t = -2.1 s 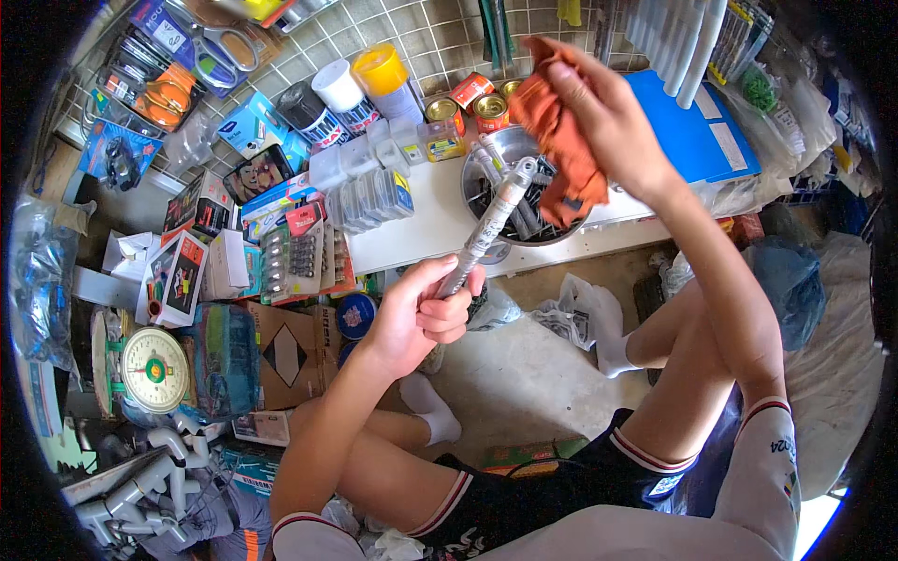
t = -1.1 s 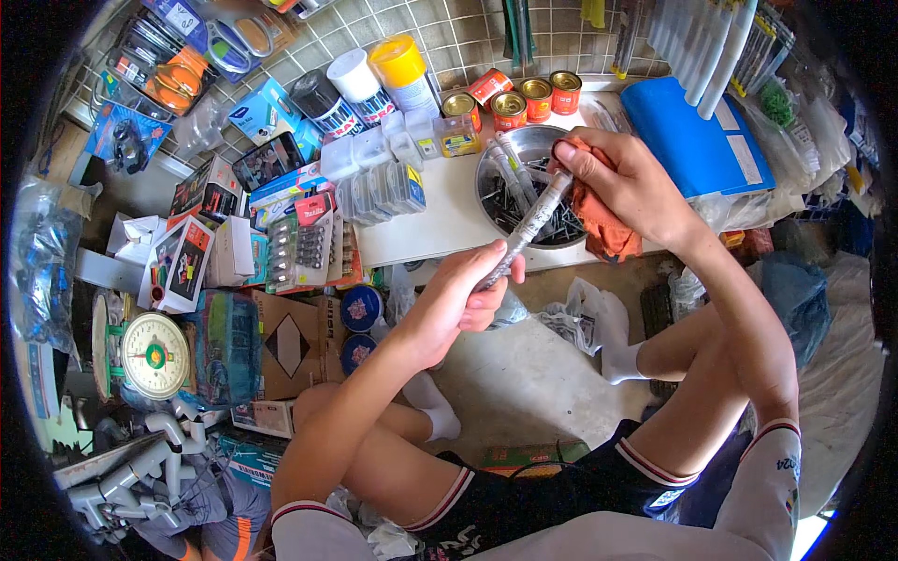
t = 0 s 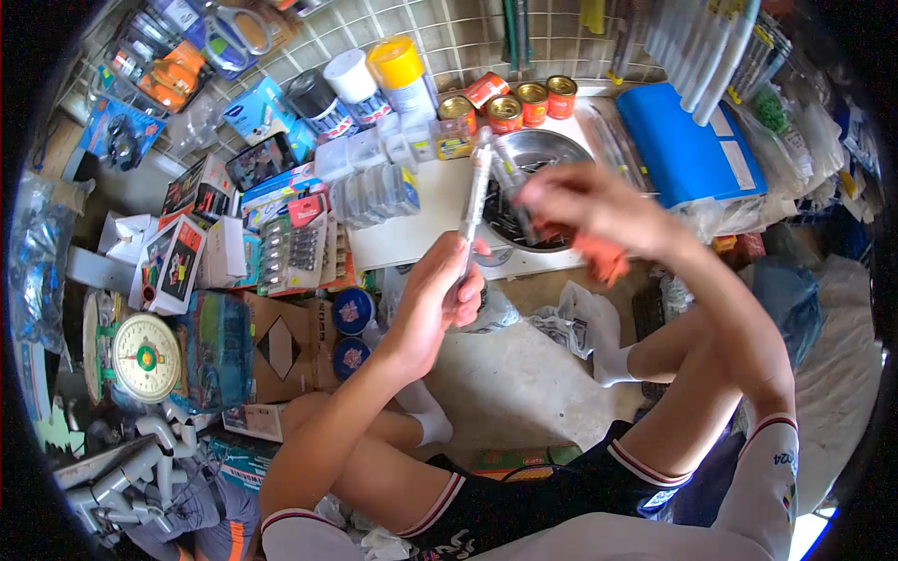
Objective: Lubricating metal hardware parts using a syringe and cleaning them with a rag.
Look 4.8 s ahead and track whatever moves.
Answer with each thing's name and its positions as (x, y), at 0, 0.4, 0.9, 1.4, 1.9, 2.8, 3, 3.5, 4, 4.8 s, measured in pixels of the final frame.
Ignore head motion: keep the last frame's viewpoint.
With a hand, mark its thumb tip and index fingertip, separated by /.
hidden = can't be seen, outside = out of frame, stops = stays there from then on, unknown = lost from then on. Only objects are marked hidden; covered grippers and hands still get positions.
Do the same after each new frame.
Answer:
orange rag: (596, 252) (578, 269) (634, 186) (624, 183) (630, 175) (575, 210) (589, 204) (584, 186) (531, 227) (495, 200)
clear plastic drill bit tube: (474, 210) (519, 211) (594, 132) (591, 130) (592, 126) hidden hidden hidden hidden hidden
clear plastic drill bit tube: (508, 185) (508, 185) (508, 185) (508, 185) (508, 185) (508, 185) (508, 185) (477, 158) (431, 198) (498, 237)
left hand: (457, 241)/(481, 260) (509, 276)/(514, 247) (504, 288)/(501, 243) (502, 303)/(500, 251) (504, 303)/(510, 263) (480, 338)/(485, 322) (479, 338)/(483, 321) (477, 339)/(483, 324) (491, 253)/(489, 230) (479, 255)/(500, 263)
right hand: (527, 188)/(527, 204) (519, 202)/(520, 219) (598, 153)/(611, 148) (592, 152)/(604, 136) (590, 132)/(608, 129) (514, 177)/(539, 169) (506, 182)/(535, 164) (504, 193)/(518, 179) (483, 182)/(510, 184) (465, 177)/(485, 187)

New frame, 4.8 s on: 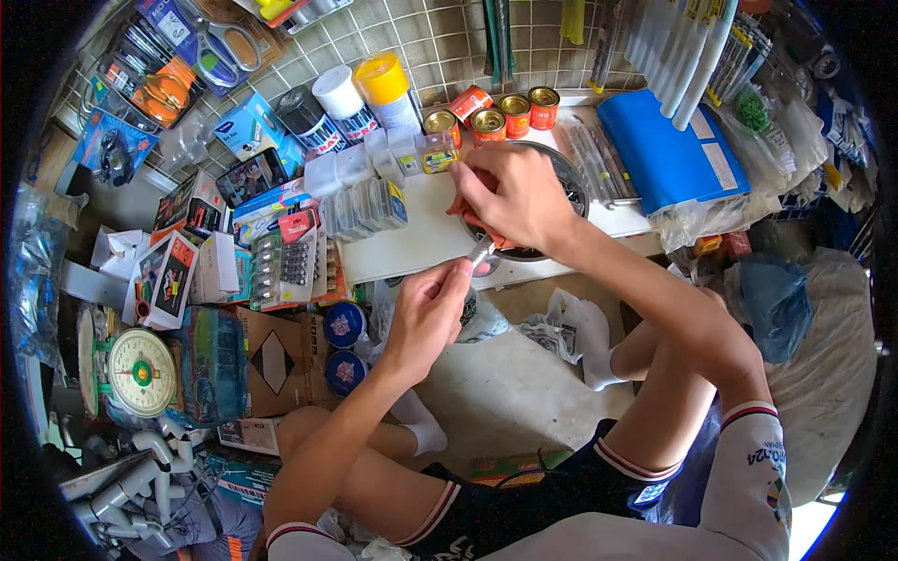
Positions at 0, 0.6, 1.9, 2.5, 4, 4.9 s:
orange rag: (480, 213) (457, 225) (517, 211) (484, 286) (527, 343) (489, 226)
clear plastic drill bit tube: (480, 252) (468, 257) hidden (456, 274) hidden (482, 271)
left hand: (466, 267)/(487, 274) (460, 267)/(469, 284) (472, 286)/(465, 260) (443, 280)/(440, 270) (451, 307)/(453, 304) (456, 286)/(465, 314)
right hand: (450, 192)/(470, 200) (458, 216)/(471, 218) (445, 232)/(456, 243) (462, 247)/(459, 229) (461, 316)/(498, 349) (481, 199)/(489, 226)

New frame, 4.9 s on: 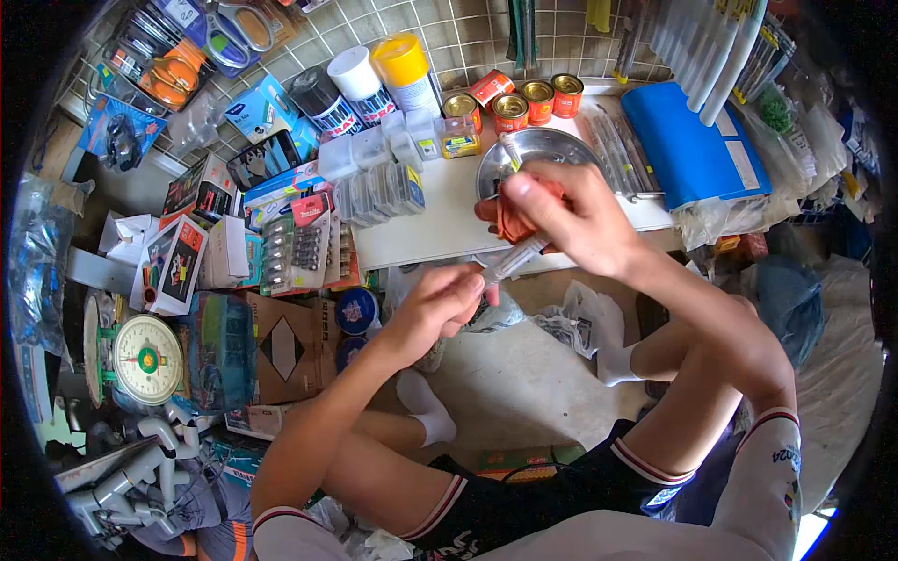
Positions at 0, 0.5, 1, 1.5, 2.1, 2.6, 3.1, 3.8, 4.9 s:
orange rag: (516, 213) (552, 205) (555, 191) (559, 185) (500, 289) (565, 206) (499, 294) (516, 256) (510, 222)
clear plastic drill bit tube: (512, 261) (499, 240) (497, 225) (503, 245) (431, 202) (460, 276) hidden hidden (527, 299)
left hand: (479, 275)/(486, 304) (460, 261)/(478, 295) (467, 248)/(484, 284) (495, 267)/(518, 267) (452, 247)/(436, 206) (469, 282)/(461, 269) (483, 306)/(467, 302) (466, 271)/(455, 261) (498, 308)/(480, 302)
right hand: (510, 185)/(516, 213) (535, 163)/(520, 166) (530, 155)/(526, 182) (532, 130)/(520, 167) (458, 224)/(452, 249) (499, 262)/(493, 253) (496, 314)/(518, 295) (501, 261)/(469, 235) (521, 153)/(482, 147)

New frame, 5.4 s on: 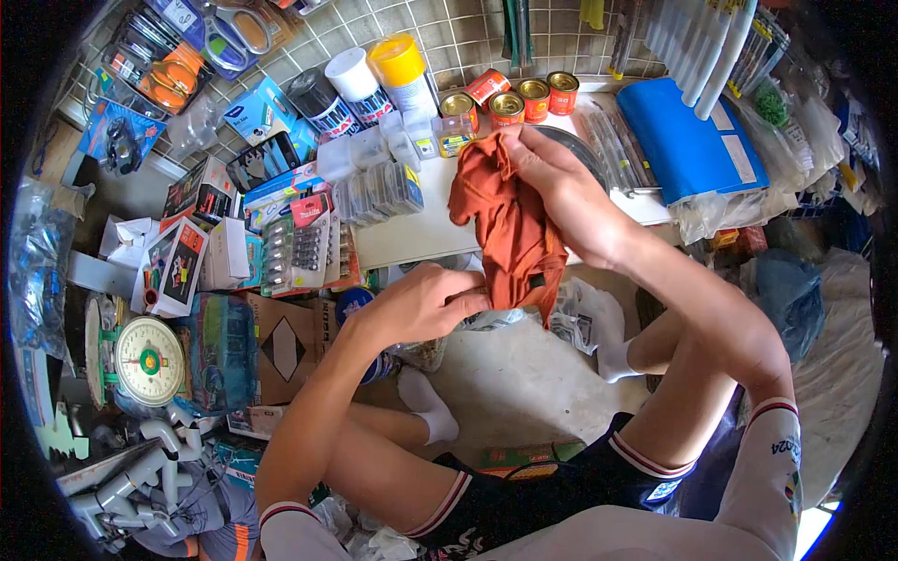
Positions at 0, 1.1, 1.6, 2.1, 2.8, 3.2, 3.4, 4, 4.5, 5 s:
orange rag: (508, 222) (466, 241) (538, 296) (498, 267) (505, 276) (513, 314) (558, 351) (564, 307) (579, 320) (639, 205)
clear plastic drill bit tube: (491, 292) (466, 289) (470, 279) (474, 269) (477, 276) (493, 303) (502, 317) (456, 280) (498, 284) (579, 125)
left hand: (484, 301)/(477, 296) (467, 273)/(448, 318) (465, 286)/(466, 276) (472, 276)/(448, 282) (471, 292)/(447, 304) (500, 322)/(475, 342) (487, 318)/(467, 318) (406, 259)/(393, 254) (440, 275)/(447, 257) (428, 247)/(453, 215)
right hand: (506, 137)/(475, 138) (487, 269)/(486, 249) (489, 284)/(513, 316) (499, 274)/(506, 251) (510, 287)/(511, 267) (509, 321)/(524, 301) (499, 339)/(533, 353) (527, 254)/(500, 280) (568, 301)/(554, 311) (611, 166)/(612, 179)

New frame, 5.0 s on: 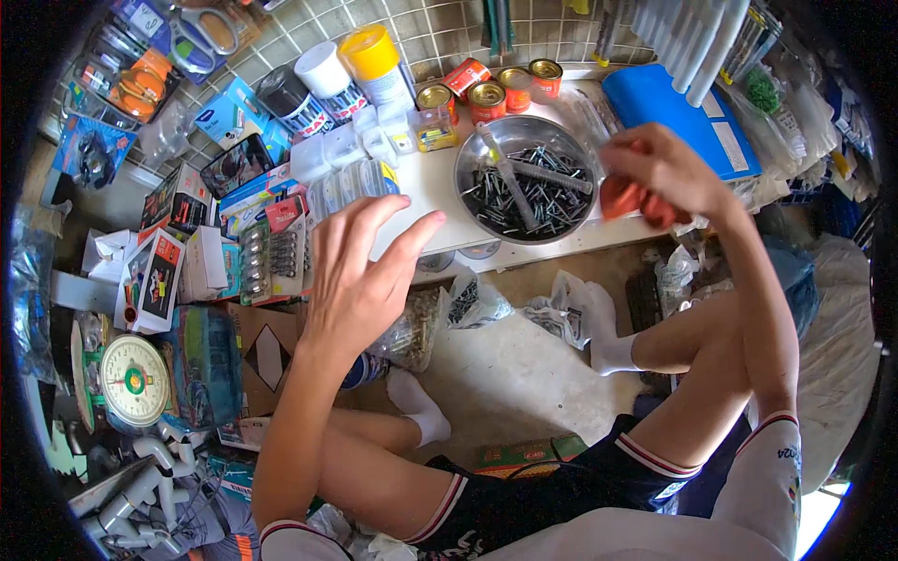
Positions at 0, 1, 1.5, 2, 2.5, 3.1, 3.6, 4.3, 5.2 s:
orange rag: (634, 196) (551, 207) (587, 190) (471, 276) (473, 243) (457, 173) (442, 219) (460, 206) (553, 121)
clear plastic drill bit tube: (551, 177) (551, 177) (551, 130) (351, 199) (411, 316) (396, 307) (377, 296) (438, 260) (433, 202)
left hand: (408, 248)/(434, 213) (441, 257)/(454, 245) (424, 267)/(432, 255) (419, 206)/(449, 207) (464, 255)/(474, 284) (436, 242)/(450, 277) (437, 235)/(459, 232) (427, 221)/(470, 219) (434, 232)/(473, 193)
right hand: (604, 155)/(605, 168) (529, 173)/(556, 163) (572, 158)/(584, 149) (447, 238)/(467, 234) (432, 228)/(458, 219) (425, 252)/(442, 239) (454, 190)/(465, 182) (463, 181)/(473, 169) (587, 45)/(564, 63)

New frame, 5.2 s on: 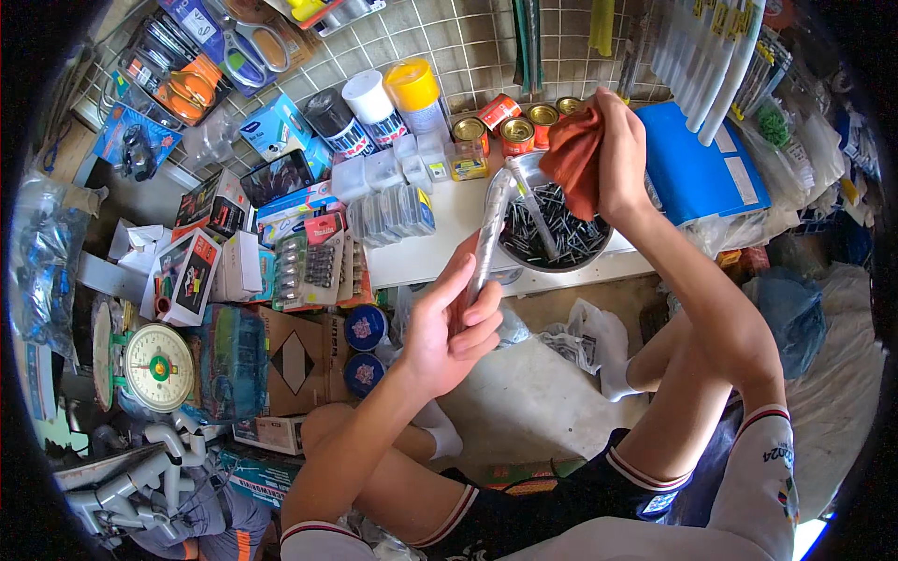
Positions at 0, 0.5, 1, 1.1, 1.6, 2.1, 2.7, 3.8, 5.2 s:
orange rag: (575, 161) hidden hidden hidden (517, 206) (538, 213) hidden hidden (515, 306)
clear plastic drill bit tube: (490, 236) (506, 290) (500, 308) (509, 282) (517, 280) (524, 278) (519, 273) (521, 273) hidden
left hand: (469, 256)/(503, 224) (496, 275)/(519, 263) (496, 278)/(512, 295) (502, 271)/(525, 276) (488, 272)/(518, 256) (529, 280)/(531, 259) (501, 276)/(526, 259) (504, 264)/(514, 311) (497, 307)/(487, 319)
right hand: (607, 91)/(587, 108) (501, 208)/(516, 211) (484, 261)/(497, 256) (492, 213)/(507, 212) (482, 281)/(500, 274) (528, 141)/(533, 177) (515, 212)/(531, 214) (528, 216)/(544, 213) (495, 297)/(522, 275)

